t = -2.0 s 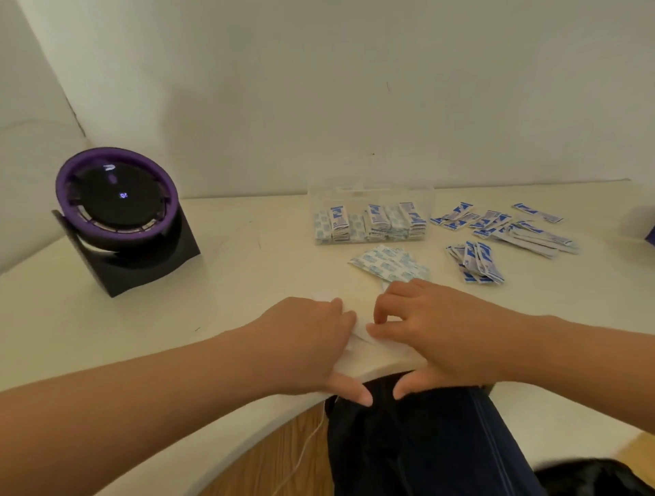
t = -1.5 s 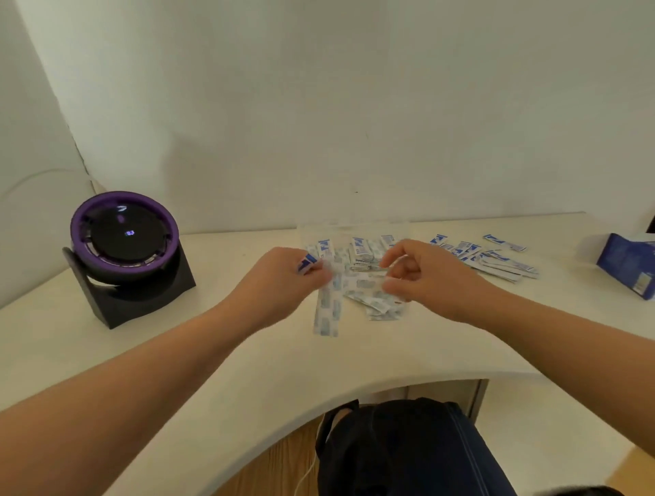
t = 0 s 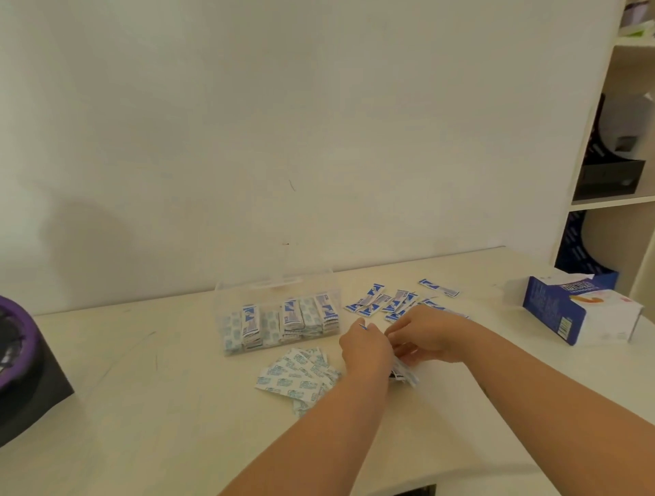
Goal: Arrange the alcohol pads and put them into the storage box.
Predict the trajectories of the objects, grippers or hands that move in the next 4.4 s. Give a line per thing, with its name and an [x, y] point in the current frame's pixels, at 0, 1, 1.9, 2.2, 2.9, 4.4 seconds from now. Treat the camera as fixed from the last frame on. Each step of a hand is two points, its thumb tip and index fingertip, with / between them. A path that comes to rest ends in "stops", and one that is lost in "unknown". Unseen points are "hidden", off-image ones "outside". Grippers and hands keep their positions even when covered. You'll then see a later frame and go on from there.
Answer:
small stack of blue-and-white pads: [402, 372] [402, 372] [402, 372] [382, 363] [376, 361] [398, 369]
blue-and-white pad packet: [366, 327] [373, 372] hidden hidden hidden hidden
left hand: [367, 324]/[363, 318] [343, 343]/[356, 298] [311, 307]/[325, 305] [359, 353]/[357, 336] [368, 355]/[365, 331] [384, 370]/[381, 354]
right hand: [393, 345]/[387, 349] [376, 363]/[384, 341] [330, 331]/[351, 332] [364, 370]/[389, 348] [379, 354]/[370, 328] [390, 377]/[393, 367]

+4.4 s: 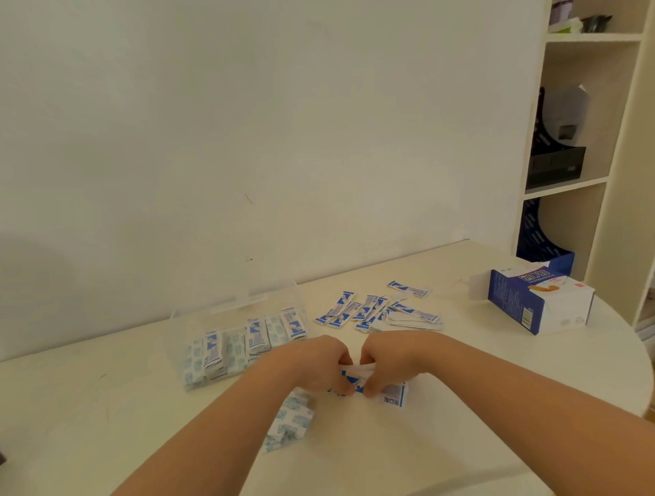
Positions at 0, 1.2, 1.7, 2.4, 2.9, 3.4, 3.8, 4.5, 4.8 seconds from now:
small stack of blue-and-white pads: [368, 382] [369, 360] [378, 358] [383, 355] [376, 331] [273, 249] [266, 262] [285, 301] [283, 309]
left hand: [355, 385]/[352, 367] [357, 355]/[362, 353] [356, 364]/[372, 327] [366, 361]/[369, 317] [362, 334]/[370, 292] [279, 263]/[284, 252] [269, 267]/[276, 262] [287, 307]/[277, 316] [285, 305]/[279, 313]
right hand: [362, 392]/[365, 379] [383, 361]/[385, 358] [391, 358]/[367, 325] [390, 359]/[365, 331] [382, 331]/[364, 329] [282, 255]/[285, 251] [276, 255]/[279, 246] [298, 279]/[281, 278] [300, 278]/[284, 278]

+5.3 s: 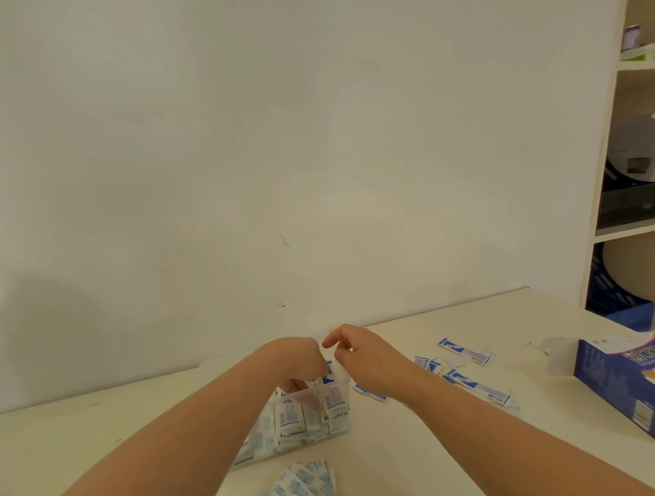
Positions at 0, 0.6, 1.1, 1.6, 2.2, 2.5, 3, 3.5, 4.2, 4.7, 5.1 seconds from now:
stack of pale teal-patterned pads: [302, 481] [302, 481] outside outside outside [306, 489] outside outside outside outside [342, 480]
left hand: [320, 373]/[315, 379] [310, 337]/[312, 345] outside/[311, 441] outside/[311, 457] outside/[300, 444] outside/[298, 426] outside/[334, 457] outside/[335, 454] outside/[324, 439] outside/[336, 444] [321, 494]/[329, 430]
right hand: [341, 340]/[322, 338] [347, 339]/[336, 338] outside outside/[292, 475] outside/[293, 491] outside/[298, 468] outside/[322, 461] outside/[329, 467] outside/[340, 429] outside/[338, 446] [340, 486]/[316, 439]

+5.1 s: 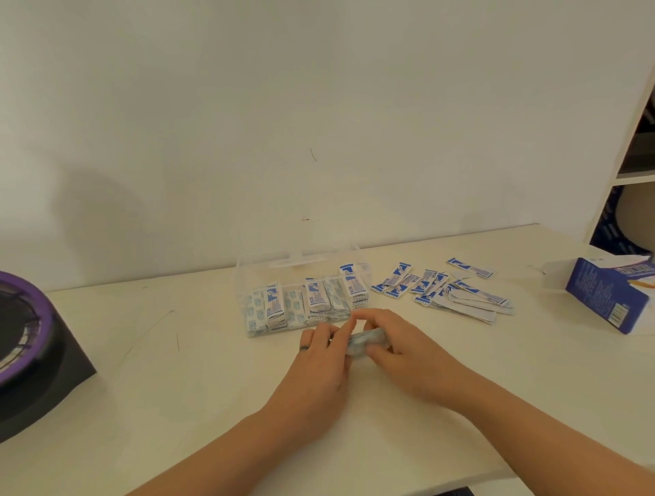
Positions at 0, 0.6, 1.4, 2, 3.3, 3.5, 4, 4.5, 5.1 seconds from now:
stack of pale teal-patterned pads: [362, 341] [288, 223] [291, 279] [292, 289] [295, 296] stops
large bunch of blue-and-white pads: [442, 288] [442, 288] hidden hidden [450, 290] [454, 290] [459, 312] [449, 320] [450, 321]
left hand: [347, 346]/[355, 304] [283, 238]/[292, 244] [284, 268]/[286, 265] [269, 272]/[277, 278] [422, 277]/[405, 270] [434, 279]/[403, 280] [445, 318]/[449, 296] [453, 327]/[437, 291] [453, 329]/[444, 314]
right hand: [363, 341]/[344, 308] [288, 229]/[275, 219] [302, 289]/[287, 286] [287, 282]/[282, 264] [472, 281]/[476, 295] [481, 284]/[475, 276] [469, 323]/[457, 308] [472, 335]/[452, 301] [467, 337]/[460, 321]

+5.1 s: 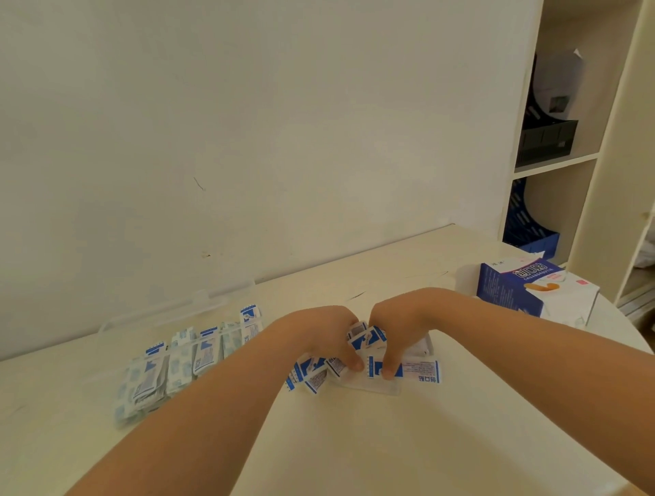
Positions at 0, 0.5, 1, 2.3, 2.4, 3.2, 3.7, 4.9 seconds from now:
large bunch of blue-and-white pads: [360, 357] [297, 383] [182, 396] [217, 419] [227, 411] [216, 421] [149, 474] [122, 473]
left hand: [364, 366]/[357, 347] [300, 381]/[302, 361] [192, 406]/[201, 397] [223, 405]/[241, 378] [247, 411]/[246, 384] [242, 430]/[245, 393] [198, 461]/[207, 427] [156, 442]/[166, 426]
right hand: [378, 373]/[375, 352] [298, 386]/[299, 380] [290, 368]/[307, 370] [214, 430]/[217, 435] [232, 430]/[237, 423] [178, 464]/[179, 374] [166, 410]/[164, 395] [215, 398]/[213, 390]

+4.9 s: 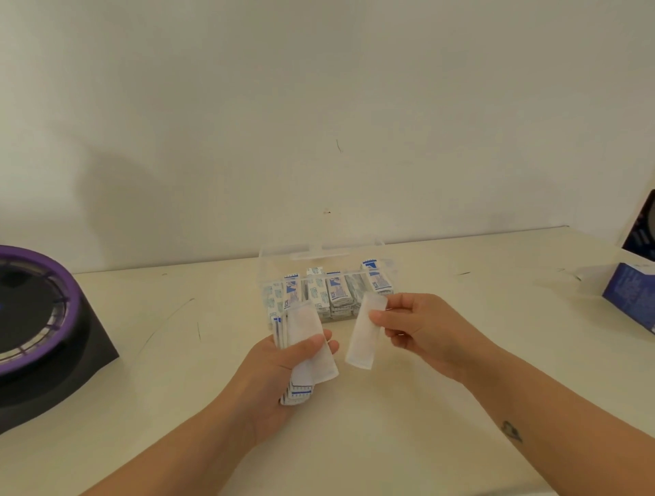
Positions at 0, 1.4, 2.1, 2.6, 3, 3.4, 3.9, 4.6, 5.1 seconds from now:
large bunch of blue-and-white pads: [300, 353] [319, 372] [329, 367] [349, 370] [338, 364] [322, 359] [337, 364] [326, 371] [332, 368]
blue-and-white pad packet: [366, 330] [422, 392] [422, 392] [422, 392] [422, 392] [422, 392] [422, 392] hidden hidden
pale teal-patterned pad packet: [313, 343] [364, 351] [456, 373] stops
few blue-and-white pad packets: hidden [331, 370] [357, 360] [392, 355] [382, 355] [400, 365] [400, 365] hidden hidden
white-backed pad packet: hidden hidden hidden hidden hidden [337, 355] [375, 350] hidden hidden
blue-and-white pad packet: hidden hidden hidden hidden hidden hidden [354, 358] [350, 348] [388, 360]
left hand: [325, 338]/[330, 329] [346, 350]/[353, 344] [359, 351]/[364, 343] [376, 353]/[382, 344] [362, 359]/[370, 342] [335, 351]/[348, 331] [360, 352]/[374, 336] [346, 337]/[358, 335] [342, 355]/[353, 343]
right hand: [366, 318]/[364, 312] [353, 324]/[359, 323] [443, 326]/[413, 329] [371, 332]/[373, 315] [368, 334]/[361, 326] [381, 318]/[385, 297] [366, 329]/[366, 330] [375, 348]/[343, 354] [381, 328]/[380, 304]

